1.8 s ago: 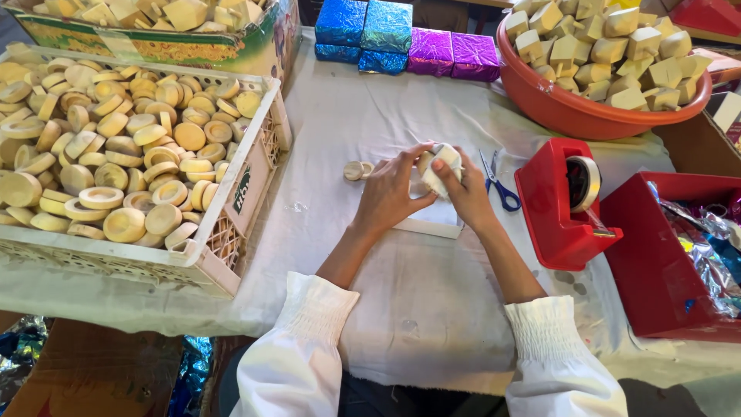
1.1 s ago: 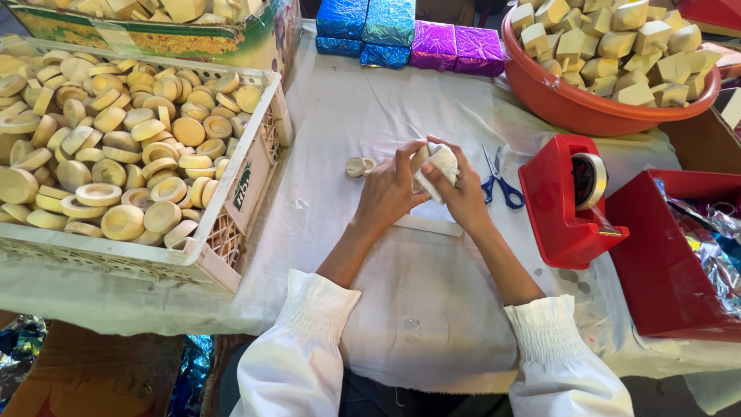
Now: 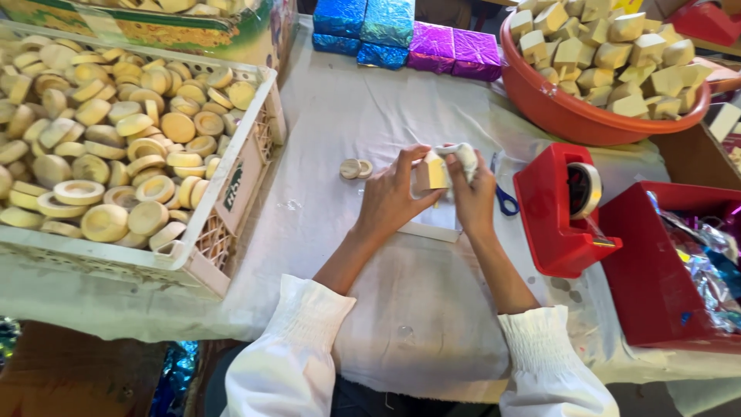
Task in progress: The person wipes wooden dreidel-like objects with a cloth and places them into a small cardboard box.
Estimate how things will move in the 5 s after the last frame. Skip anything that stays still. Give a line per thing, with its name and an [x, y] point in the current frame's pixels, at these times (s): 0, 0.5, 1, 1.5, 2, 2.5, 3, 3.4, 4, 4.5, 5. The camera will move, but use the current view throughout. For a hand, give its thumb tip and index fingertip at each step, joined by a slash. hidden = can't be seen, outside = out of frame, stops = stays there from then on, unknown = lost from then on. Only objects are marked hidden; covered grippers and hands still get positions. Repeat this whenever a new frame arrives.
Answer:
white wiping cloth: [460, 159] [455, 167] [500, 153] [463, 164] [485, 156] [486, 155] [474, 171] [470, 170] stops
wooden dreidel block: [432, 174] [435, 180] [438, 172] [418, 161] [458, 184] [450, 201] [449, 214] stops
small round wooden disc: [364, 168] [364, 168] [364, 168] [364, 168] [364, 168] [364, 168] [364, 168] [364, 168] [367, 169] [369, 169] [427, 162]
left hand: [442, 193]/[425, 148] [441, 198]/[436, 154] [449, 197]/[430, 143] [438, 176]/[400, 150] [455, 205]/[453, 161] [458, 228]/[456, 180] [458, 227]/[452, 196] [451, 216]/[454, 187] [374, 159]/[382, 144] [371, 177]/[369, 154] [432, 175]/[411, 132]
right hand: [454, 156]/[450, 150] [440, 162]/[439, 151] [492, 143]/[489, 138] [446, 163]/[443, 154] [473, 165]/[469, 160] [467, 161]/[470, 156] [455, 180]/[472, 172] [456, 179]/[469, 165] [457, 179]/[467, 167] [456, 175]/[468, 161] [467, 172]/[466, 182]

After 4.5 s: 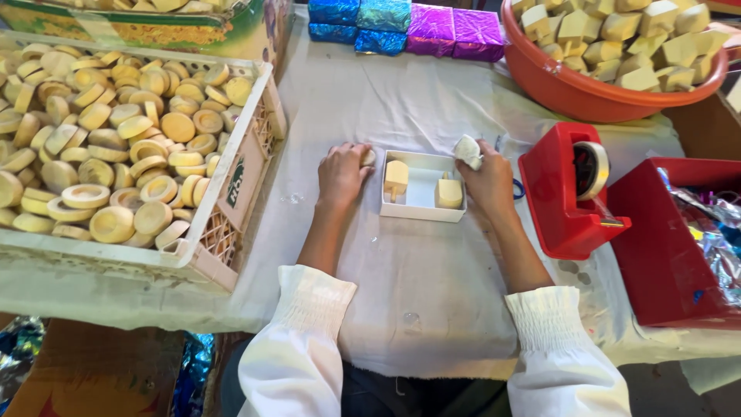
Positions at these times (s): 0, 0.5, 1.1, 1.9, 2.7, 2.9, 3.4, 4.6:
white wiping cloth: [468, 151] [470, 147] [460, 149] [473, 147] [474, 147] [513, 138] [512, 138] [490, 146]
small round wooden disc: [368, 156] [423, 145] [432, 164] [420, 152] [427, 159] [421, 182] stops
left hand: [371, 165]/[368, 141] [430, 159]/[406, 115] [439, 177]/[425, 142] [438, 168]/[416, 129] [438, 172]/[429, 131] [426, 167]/[422, 162] [426, 188]/[421, 182] [405, 149]/[401, 134]
right hand: [457, 158]/[468, 144] [467, 154]/[468, 164] [443, 148]/[441, 146] [492, 130]/[463, 136] [453, 143]/[461, 146] [497, 124]/[494, 133] [497, 122]/[497, 130] [477, 141]/[482, 143]

